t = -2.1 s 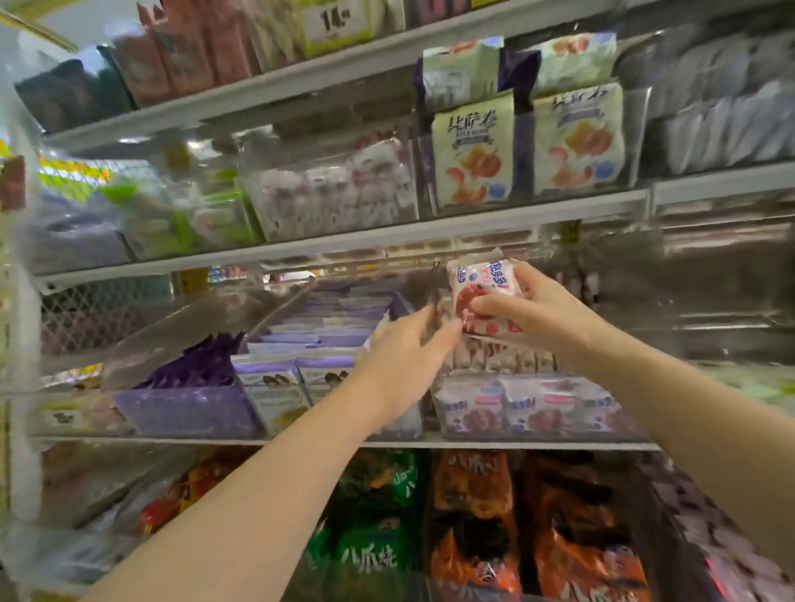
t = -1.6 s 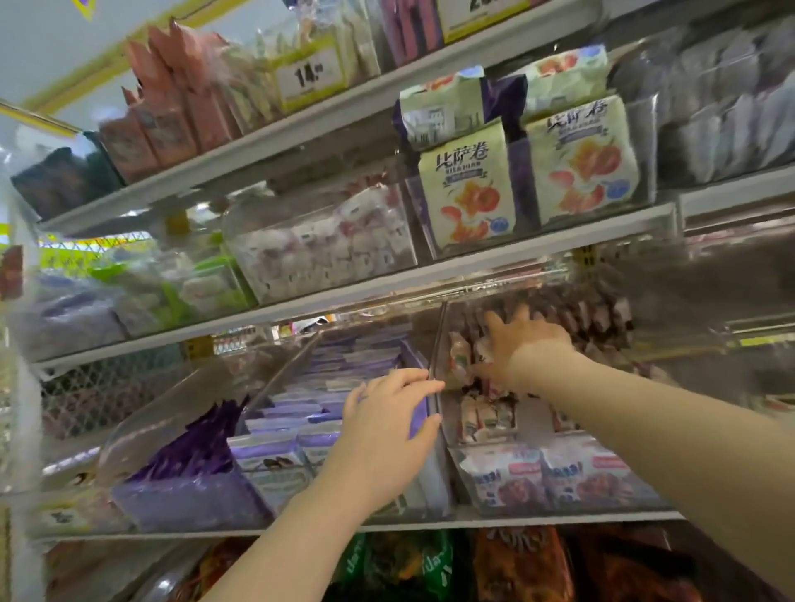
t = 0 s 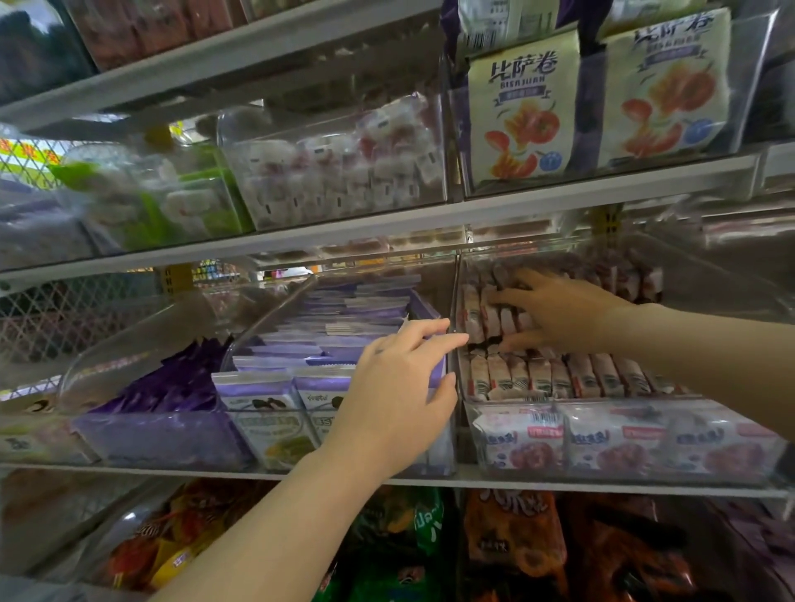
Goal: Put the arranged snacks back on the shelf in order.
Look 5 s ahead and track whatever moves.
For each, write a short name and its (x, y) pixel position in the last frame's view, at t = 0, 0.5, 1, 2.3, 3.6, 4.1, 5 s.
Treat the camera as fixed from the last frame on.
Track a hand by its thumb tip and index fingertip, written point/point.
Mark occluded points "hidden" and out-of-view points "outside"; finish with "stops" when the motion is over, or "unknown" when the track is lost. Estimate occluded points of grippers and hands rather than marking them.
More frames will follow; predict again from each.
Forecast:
left hand: (449, 367)/(467, 326) (452, 370)/(470, 327) (337, 441)/(357, 411) unknown
right hand: (497, 345)/(485, 291) (496, 337)/(481, 297) (392, 388)/(381, 375) outside outside outside outside

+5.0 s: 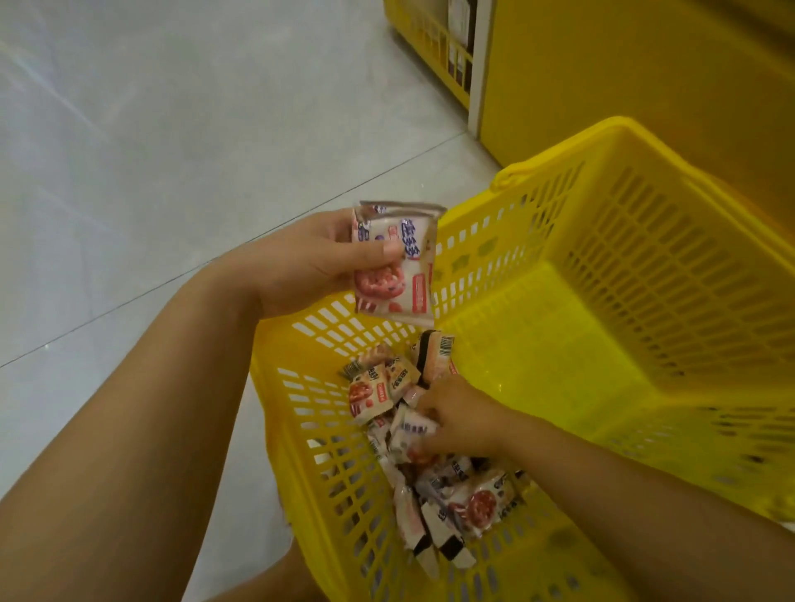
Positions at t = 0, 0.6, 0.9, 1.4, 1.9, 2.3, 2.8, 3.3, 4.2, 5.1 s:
bunch of pink and white cookie packets: (395, 263) (365, 195) (395, 194) outside hidden hidden hidden hidden hidden hidden
left hand: (400, 254)/(417, 238) (361, 180)/(376, 177) (399, 173)/(403, 175) outside unknown
right hand: (406, 443)/(436, 432) (347, 374)/(360, 371) (391, 381)/(395, 384) unknown

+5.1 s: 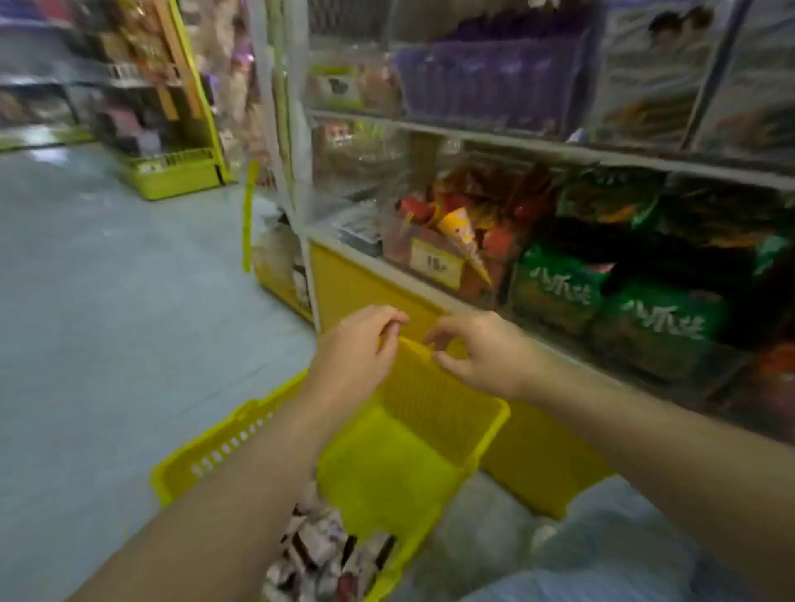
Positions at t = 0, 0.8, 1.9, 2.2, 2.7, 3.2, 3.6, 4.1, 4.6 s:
bunch of pink and white cookie packets: hidden (314, 560) (369, 444) (373, 358) (401, 284) (372, 293) (370, 290) (367, 307) (377, 339)
left hand: (396, 325)/(407, 322) (276, 592)/(284, 555) (323, 464)/(322, 482) (299, 357)/(314, 363) (315, 293)/(317, 288) (348, 289)/(337, 273) (345, 288)/(334, 273) (331, 297)/(327, 280) (387, 339)/(364, 276)
right hand: (433, 355)/(420, 343) (351, 596)/(329, 576) (371, 442)/(369, 445) (380, 356)/(378, 360) (410, 286)/(396, 295) (392, 289)/(383, 298) (395, 279)/(388, 283) (393, 308)/(391, 312) (372, 347)/(420, 340)

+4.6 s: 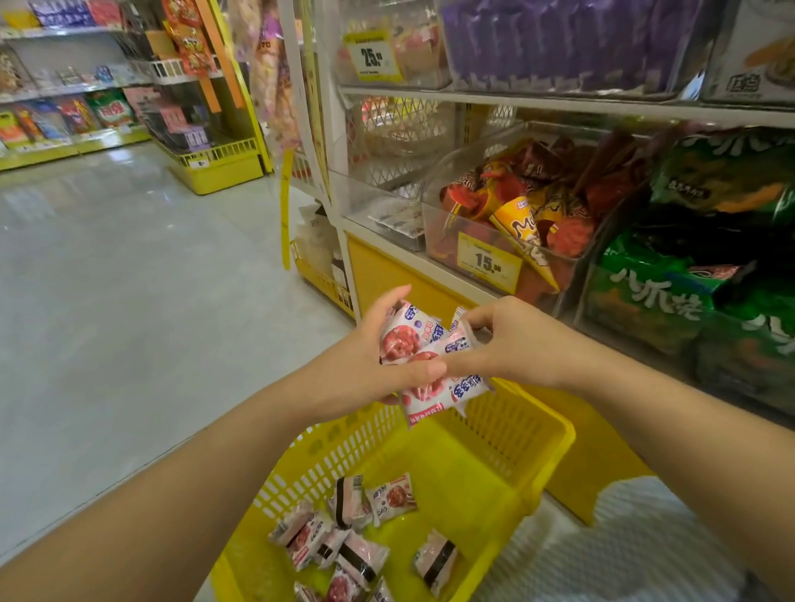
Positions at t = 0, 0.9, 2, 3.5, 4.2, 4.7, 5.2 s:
bunch of pink and white cookie packets: (430, 357) (409, 290) (430, 299) hidden hidden hidden hidden
left hand: (443, 360)/(414, 277) (395, 282)/(333, 250) (423, 270)/(396, 247) unknown
right hand: (425, 367)/(485, 361) (418, 306)/(422, 265) (430, 286)/(416, 260) unknown

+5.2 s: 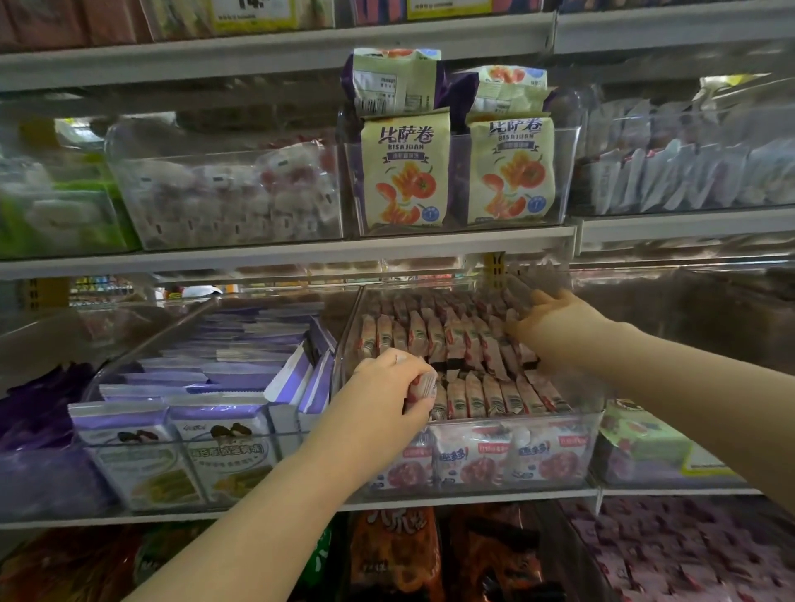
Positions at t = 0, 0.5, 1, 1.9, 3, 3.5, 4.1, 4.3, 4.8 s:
bunch of pink and white cookie packets: (425, 386) (423, 389) (422, 387) (420, 393) (395, 372) (393, 375) hidden hidden hidden
left hand: (433, 389)/(441, 369) (433, 390)/(442, 361) (433, 390)/(438, 360) (428, 401)/(434, 362) (384, 386)/(382, 358) (363, 380)/(373, 349) (277, 429)/(299, 401) outside unknown
right hand: (546, 358)/(517, 326) (526, 349)/(510, 327) (540, 328)/(510, 315) (508, 367)/(494, 324) (385, 397)/(390, 351) (396, 391)/(383, 360) (337, 408)/(324, 390) outside/(150, 591) outside

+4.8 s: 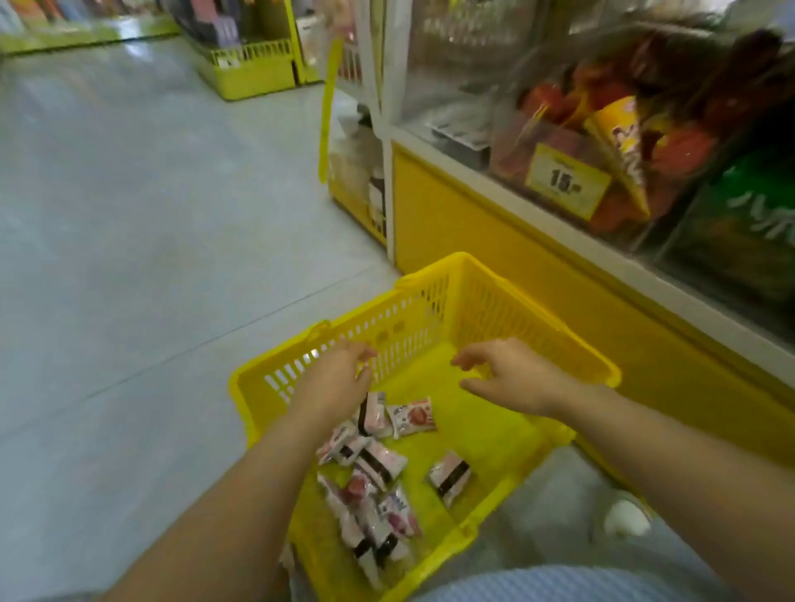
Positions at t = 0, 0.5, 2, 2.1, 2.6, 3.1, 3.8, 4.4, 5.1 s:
bunch of pink and white cookie packets: (342, 441) (342, 436) (376, 441) (381, 443) (426, 314) outside hidden hidden hidden
pink and white cookie packet: (411, 417) (407, 412) (435, 430) (438, 420) (473, 328) outside hidden hidden hidden
left hand: (368, 365)/(374, 348) (339, 422)/(330, 406) (381, 448)/(365, 428) (386, 449)/(371, 427) (425, 325)/(409, 304) (632, 138)/(603, 126) unknown
right hand: (458, 381)/(450, 363) (416, 428)/(418, 398) (430, 431)/(441, 425) (433, 422)/(442, 418) (466, 327)/(465, 330) (686, 113)/(725, 49) unknown

